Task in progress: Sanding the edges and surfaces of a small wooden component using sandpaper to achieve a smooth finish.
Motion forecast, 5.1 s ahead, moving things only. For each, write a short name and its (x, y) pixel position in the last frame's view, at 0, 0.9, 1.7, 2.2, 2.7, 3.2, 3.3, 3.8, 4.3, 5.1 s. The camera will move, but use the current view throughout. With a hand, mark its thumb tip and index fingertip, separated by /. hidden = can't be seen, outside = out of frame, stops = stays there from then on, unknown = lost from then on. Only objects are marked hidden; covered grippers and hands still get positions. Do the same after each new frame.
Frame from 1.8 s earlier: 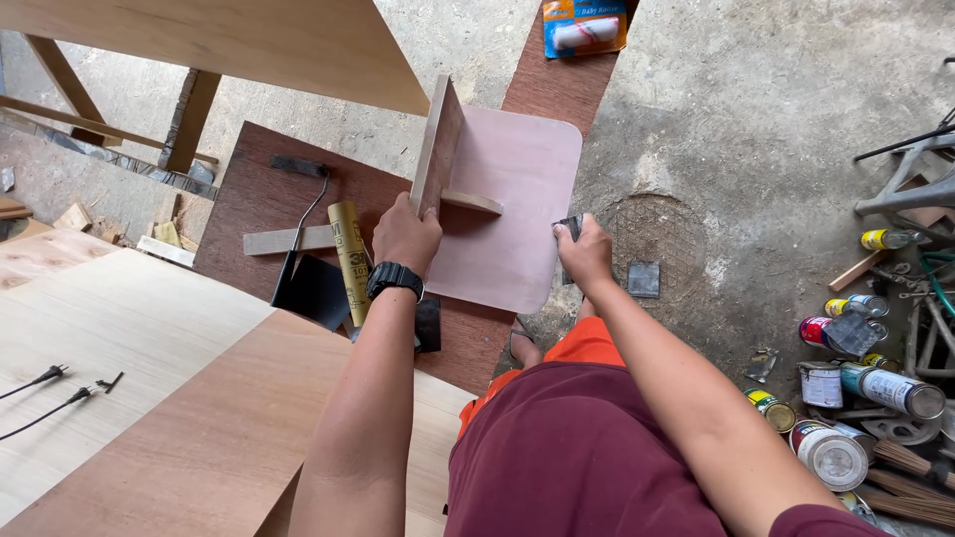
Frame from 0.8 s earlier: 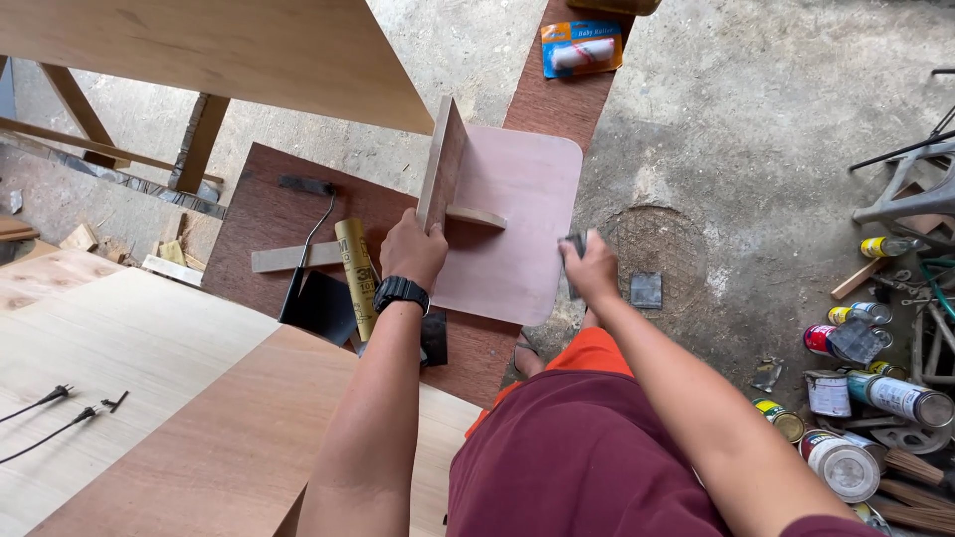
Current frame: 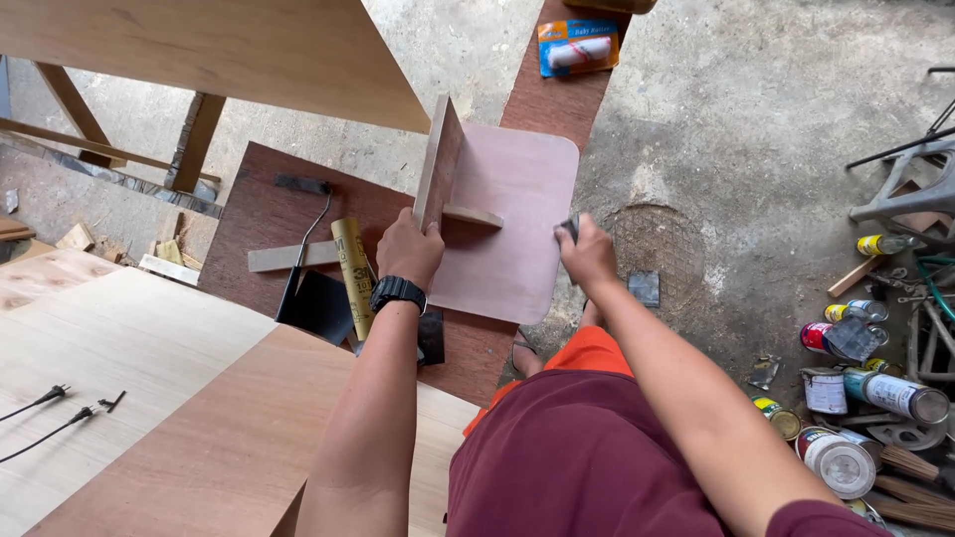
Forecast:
dark sandpaper block: (570, 242) (568, 265) (568, 265) (571, 245) (571, 243) (563, 277) (568, 264) (568, 236) (564, 250) (563, 255)
right hand: (559, 230)/(574, 235) (556, 250)/(572, 254) (555, 252)/(573, 257) (554, 236)/(572, 241) (560, 225)/(572, 232) (549, 262)/(565, 271) (549, 253)/(559, 259) (560, 217)/(575, 227) (551, 235)/(565, 244) (551, 239)/(565, 247)

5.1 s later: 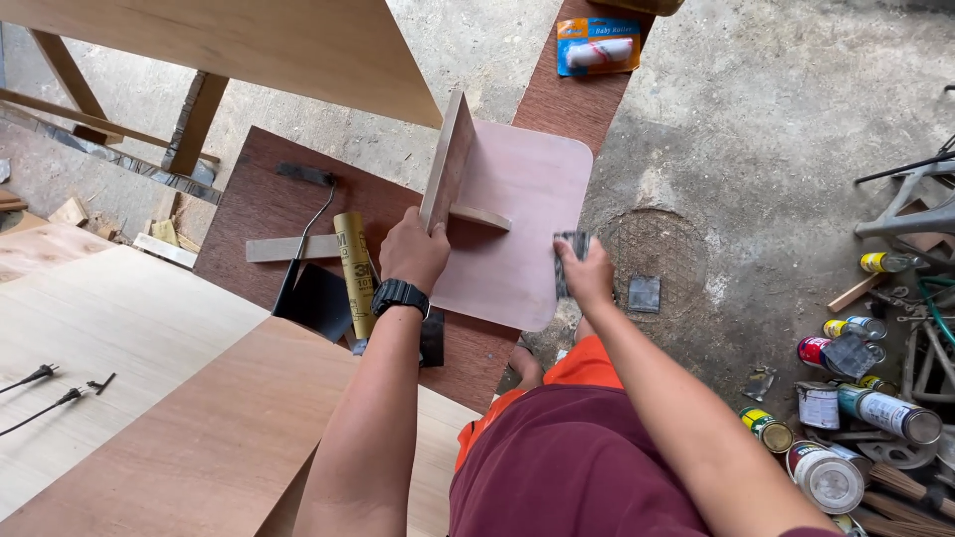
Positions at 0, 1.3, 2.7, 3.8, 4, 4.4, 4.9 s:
dark sandpaper block: (570, 260) (567, 280) (568, 229) (561, 237) (556, 225) (559, 231) (551, 206)
right hand: (559, 242)/(572, 252) (557, 266)/(571, 276) (549, 225)/(592, 201) (544, 233)/(585, 210) (536, 226)/(579, 199) (548, 237)/(591, 213) (539, 220)/(571, 208)

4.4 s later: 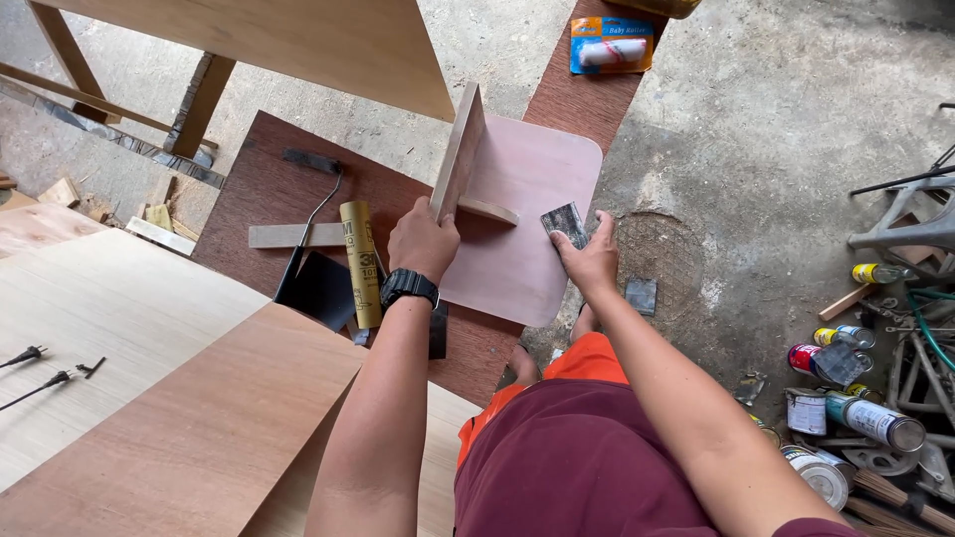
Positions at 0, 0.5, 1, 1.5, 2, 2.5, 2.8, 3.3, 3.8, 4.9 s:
dark sandpaper block: (566, 228) (558, 203) (559, 219) (556, 239) (549, 224) (552, 212) (558, 214) (555, 208) (556, 226) (543, 210)
right hand: (554, 234)/(597, 212) (546, 216)/(578, 206) (550, 232)/(581, 224) (547, 250)/(579, 242) (541, 232)/(574, 230) (541, 224)/(574, 224) (547, 224)/(579, 225) (544, 217)/(576, 218) (546, 237)/(577, 238) (533, 220)/(564, 219)

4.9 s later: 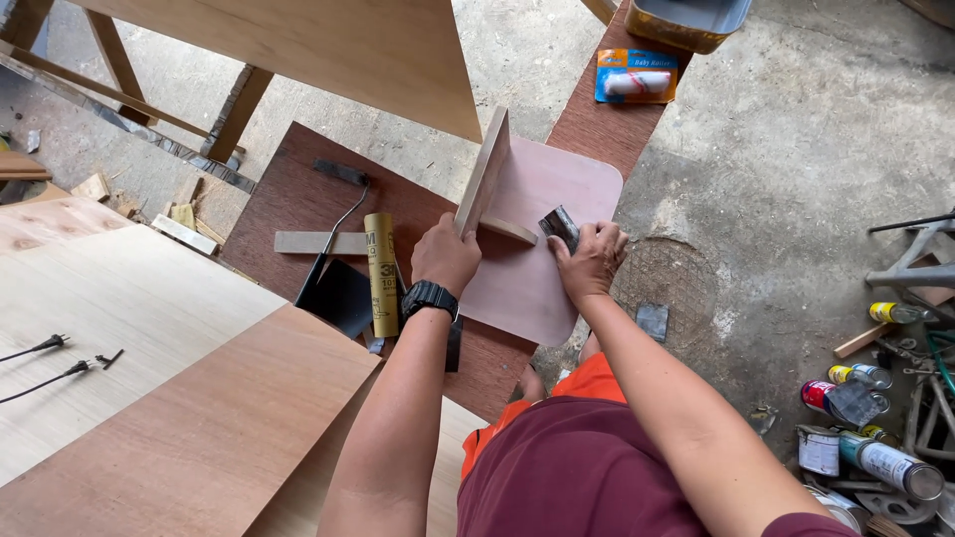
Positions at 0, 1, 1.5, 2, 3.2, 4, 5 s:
dark sandpaper block: (561, 230) (570, 253) (560, 229) (559, 239) (562, 235) (564, 220) (572, 255)
right hand: (551, 239)/(582, 240) (559, 263)/(588, 262) (549, 241)/(577, 240) (548, 251)/(575, 249) (552, 247)/(577, 246) (554, 232)/(578, 231) (563, 264)/(589, 265)

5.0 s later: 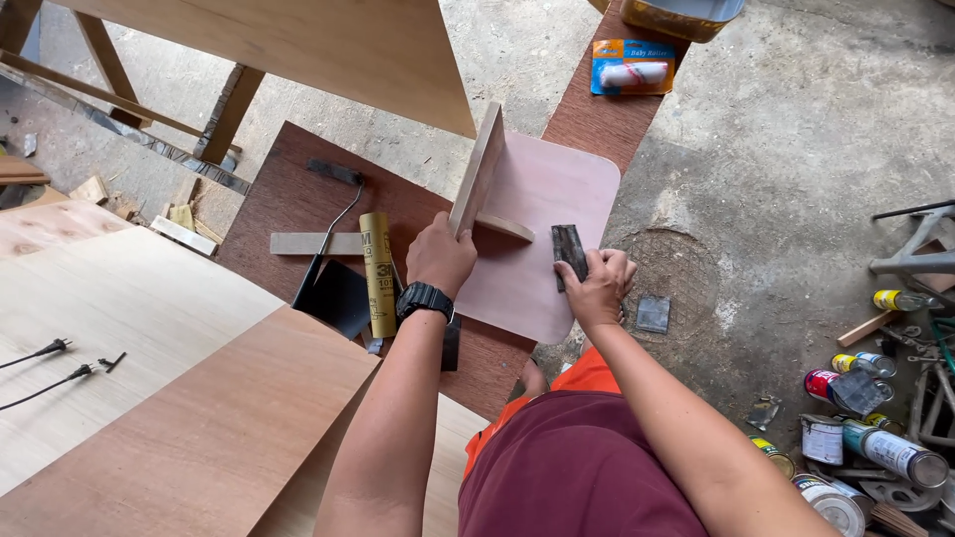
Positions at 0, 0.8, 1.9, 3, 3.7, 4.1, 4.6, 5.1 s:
dark sandpaper block: (569, 255) (555, 234) (536, 210) (541, 216) (546, 228) (552, 233) (557, 244) (560, 229)
right hand: (560, 264)/(586, 265) (547, 247)/(569, 242) (539, 227)/(552, 220) (548, 232)/(558, 225) (544, 243)/(561, 240) (550, 251)/(567, 246) (556, 261)/(575, 257) (561, 244)/(578, 243)

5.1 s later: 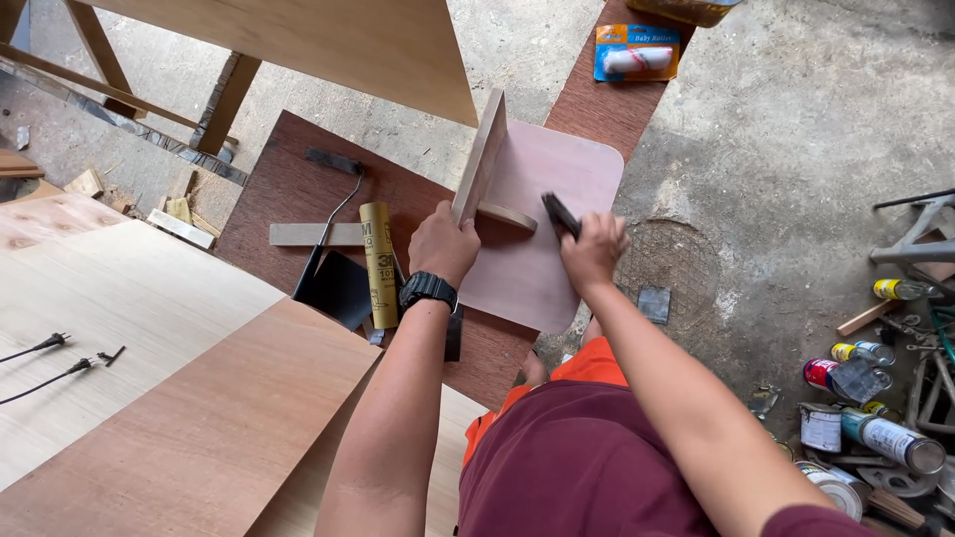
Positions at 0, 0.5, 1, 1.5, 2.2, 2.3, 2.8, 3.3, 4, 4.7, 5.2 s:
dark sandpaper block: (563, 218) (563, 199) (571, 194) (581, 204) (592, 206) (591, 199) (587, 221) (581, 247) (578, 212) (587, 225) (589, 206)
right hand: (564, 233)/(581, 232) (562, 213)/(582, 213) (568, 206)/(590, 207) (574, 215)/(597, 218) (583, 216)/(608, 221) (582, 209)/(607, 214) (577, 230)/(602, 235) (569, 257)/(595, 261) (570, 220)/(594, 228) (577, 235)/(604, 240) (578, 215)/(604, 222)

